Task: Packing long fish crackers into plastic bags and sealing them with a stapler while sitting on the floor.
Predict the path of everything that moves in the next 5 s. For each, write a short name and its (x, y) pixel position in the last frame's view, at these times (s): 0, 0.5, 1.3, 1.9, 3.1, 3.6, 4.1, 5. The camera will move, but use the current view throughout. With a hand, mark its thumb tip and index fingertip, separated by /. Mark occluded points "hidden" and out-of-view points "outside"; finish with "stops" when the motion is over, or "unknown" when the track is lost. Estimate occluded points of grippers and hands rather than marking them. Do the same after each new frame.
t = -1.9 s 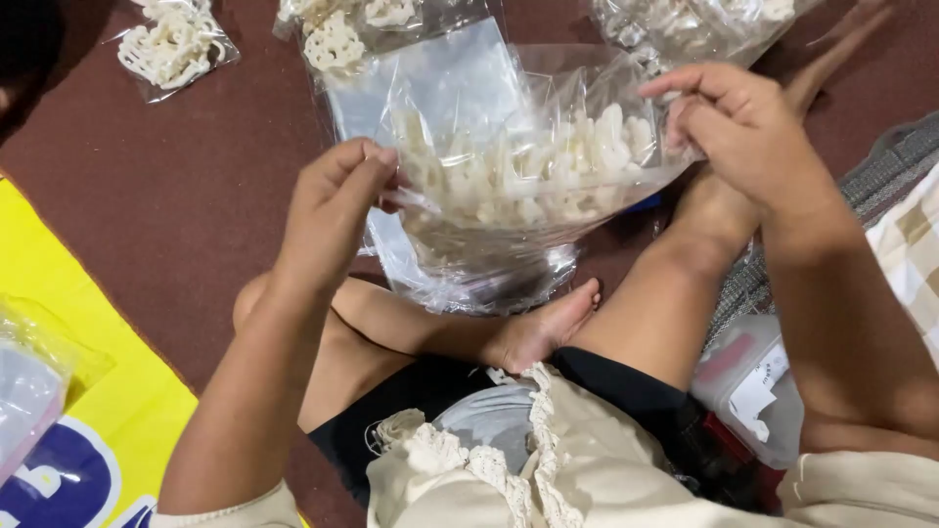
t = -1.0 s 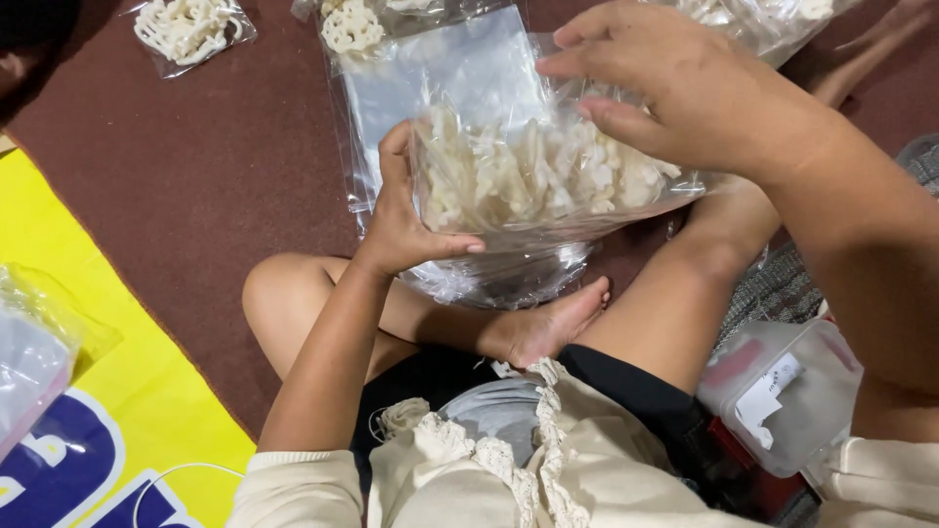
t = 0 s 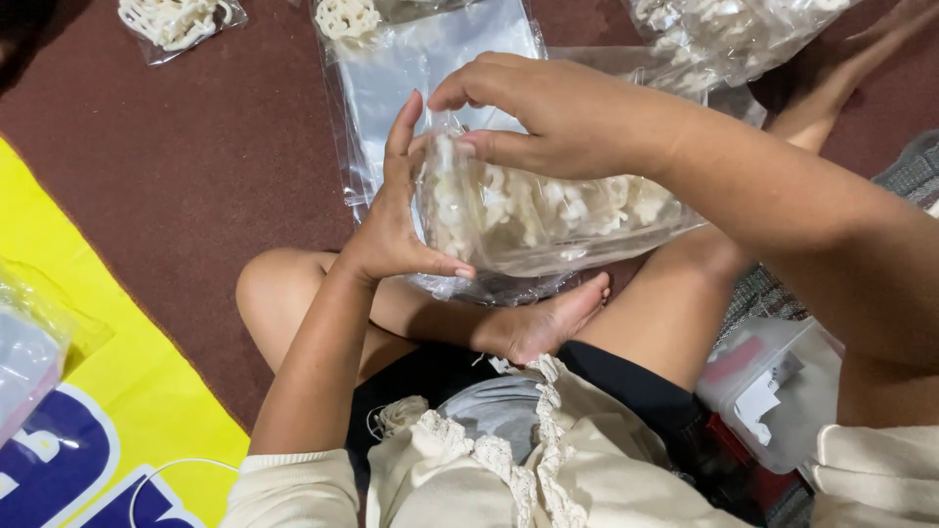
large clear plastic bag of fish crackers: (550, 201) (547, 194) (547, 147) (547, 146) (518, 130) (518, 126) (567, 157) (557, 160)
left hand: (473, 275)/(423, 106) (477, 274)/(400, 152) (465, 216)/(403, 104) (467, 218)/(403, 109) (455, 162)/(386, 79) (454, 160)/(386, 80) (479, 224)/(426, 117) (503, 187)/(446, 76)
right hand: (461, 144)/(434, 109) (464, 153)/(417, 116) (558, 297)/(547, 303) (487, 261)/(487, 264) (516, 238)/(521, 234) (792, 222)/(804, 220) (938, 84)/(884, 52) (627, 234)/(653, 189)

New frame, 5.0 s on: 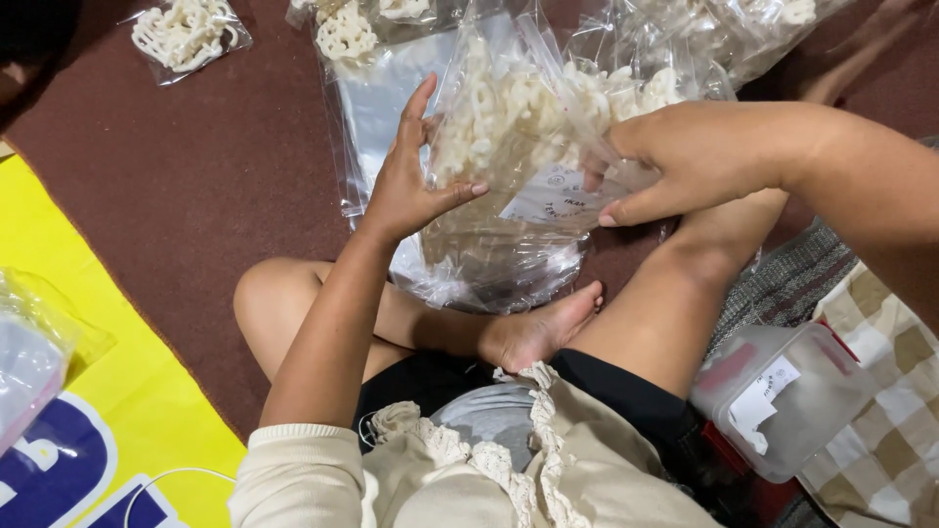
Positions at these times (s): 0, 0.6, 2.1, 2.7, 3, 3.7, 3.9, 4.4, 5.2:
large clear plastic bag of fish crackers: (540, 158) (519, 164) (519, 172) (520, 195) (526, 193) (546, 198) (534, 204) (527, 229) (524, 229)
left hand: (488, 185)/(434, 80) (490, 197)/(437, 85) (379, 258)/(366, 141) (397, 185)/(405, 153) (403, 175)/(403, 168) (372, 194)/(389, 197) (374, 194)/(389, 198) (366, 196)/(387, 193) (347, 198)/(369, 194)
right hand: (608, 228)/(633, 185) (581, 252)/(588, 200) (700, 181)/(688, 132) (653, 160)/(646, 154) (681, 140)/(673, 148) (793, 137)/(793, 120) (569, 189)/(531, 151) (481, 198)/(458, 133) (552, 205)/(537, 182)

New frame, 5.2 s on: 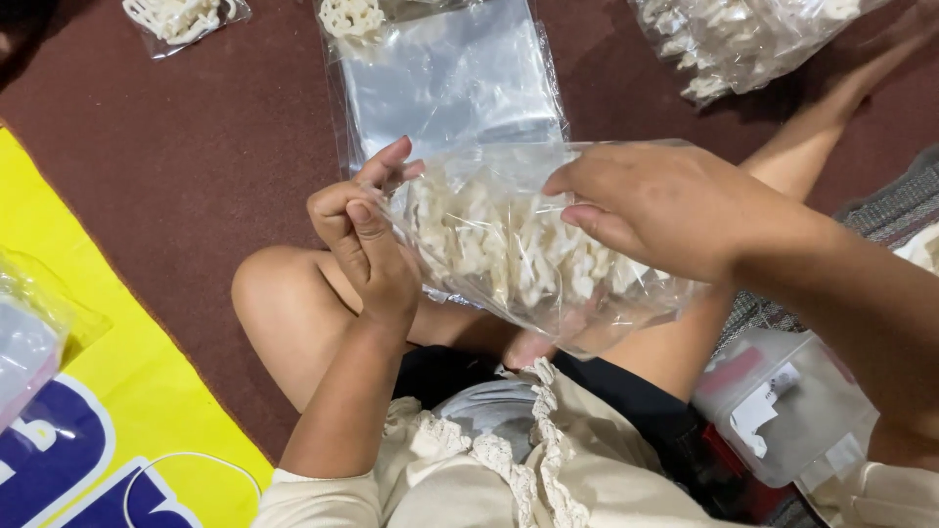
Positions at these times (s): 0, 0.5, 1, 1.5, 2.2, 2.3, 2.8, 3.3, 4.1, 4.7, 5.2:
large clear plastic bag of fish crackers: (540, 242) (551, 228) (552, 228) (556, 207) (540, 233) (537, 228) (531, 244) (554, 257) (580, 275) (587, 284) (590, 293)
left hand: (354, 207)/(376, 202) (351, 209)/(374, 197) (385, 217)/(396, 199) (336, 190)/(350, 185) (353, 213)/(355, 199) (349, 213)/(354, 199) (355, 215)/(359, 201) (393, 220)/(375, 201) (428, 239)/(408, 231) (440, 249)/(423, 243) (423, 278)/(412, 276)
right hand: (569, 216)/(553, 188) (912, 122)/(866, 110) (674, 200)/(685, 194) (753, 175)/(756, 171) (526, 246)/(460, 193) (509, 263)/(446, 212) (483, 268)/(411, 231) (392, 225)/(397, 203) (428, 238)/(424, 197) (448, 240)/(442, 212) (503, 216)/(489, 153)

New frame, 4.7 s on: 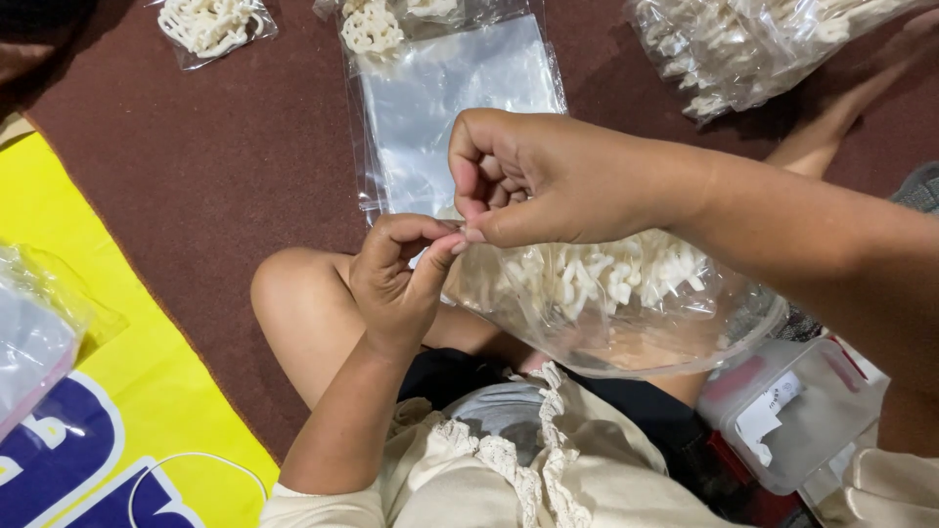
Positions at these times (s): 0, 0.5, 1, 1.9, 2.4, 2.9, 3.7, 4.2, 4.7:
large clear plastic bag of fish crackers: (599, 273) (601, 283) (597, 297) (607, 302) (599, 306) (602, 313) stops
left hand: (460, 241)/(444, 236) (445, 267)/(434, 265) (449, 278)/(429, 272) (458, 290)/(440, 278) (450, 282)/(437, 281) (466, 296)/(442, 286) (459, 287)/(440, 286) (475, 285)/(450, 287) (472, 281)/(449, 281)
right hand: (472, 228)/(467, 202) (526, 202)/(515, 145) (451, 273)/(441, 233) (468, 287)/(440, 249) (500, 267)/(494, 230) (471, 289)/(459, 239) (495, 247)/(491, 210) (474, 282)/(464, 237) (477, 279)/(468, 284)

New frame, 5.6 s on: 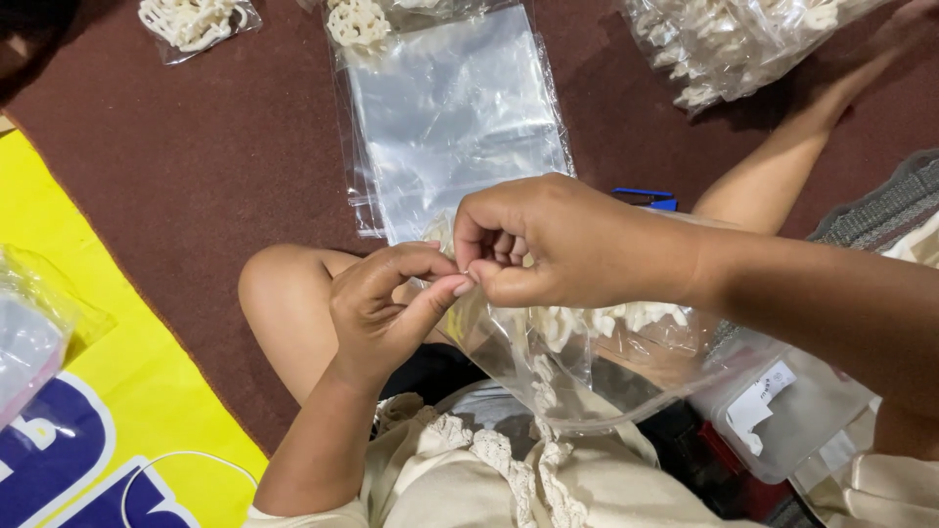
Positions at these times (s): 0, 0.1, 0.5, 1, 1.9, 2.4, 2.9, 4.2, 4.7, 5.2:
large clear plastic bag of fish crackers: (584, 320) (583, 320) (584, 312) (583, 317) (564, 276) (568, 258) stops
left hand: (466, 278)/(450, 277) (467, 273)/(456, 275) (466, 275)/(449, 271) (466, 278)/(449, 271) (402, 264)/(398, 261) (373, 267)/(372, 261) (370, 272)/(371, 263) (384, 269)/(388, 259) stops
right hand: (482, 276)/(473, 280) (485, 272)/(477, 269) (481, 268)/(468, 270) (480, 274)/(475, 283) (613, 213)/(601, 223) (839, 299)/(821, 299) (833, 340)/(835, 342) (832, 216)/(852, 210) (715, 225)/(712, 210) (707, 266)/(695, 258)

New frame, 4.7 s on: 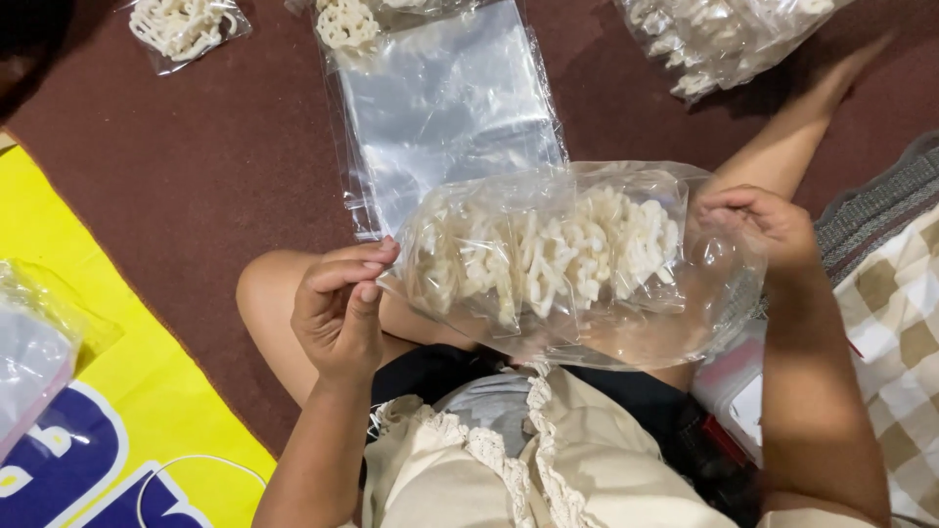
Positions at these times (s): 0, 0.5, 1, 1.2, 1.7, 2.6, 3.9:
large clear plastic bag of fish crackers: (555, 260) (552, 258) (553, 258) (553, 264) (552, 258) (545, 241) (543, 246)
translucent plastic container with red clips: (734, 389) (734, 389) (734, 389) (772, 372) (768, 407) (800, 389) (800, 389)
left hand: (368, 284)/(372, 274) (368, 280)/(372, 272) (367, 283)/(371, 275) (372, 288)/(375, 277) (373, 282)/(376, 272) (389, 248)/(392, 243) (362, 220)/(375, 225)
right hand: (709, 218)/(706, 203) (703, 259)/(692, 251) (833, 271)/(828, 265) (794, 292)/(784, 268) (777, 326)/(786, 325) (685, 200)/(685, 202) (749, 208)/(731, 209)

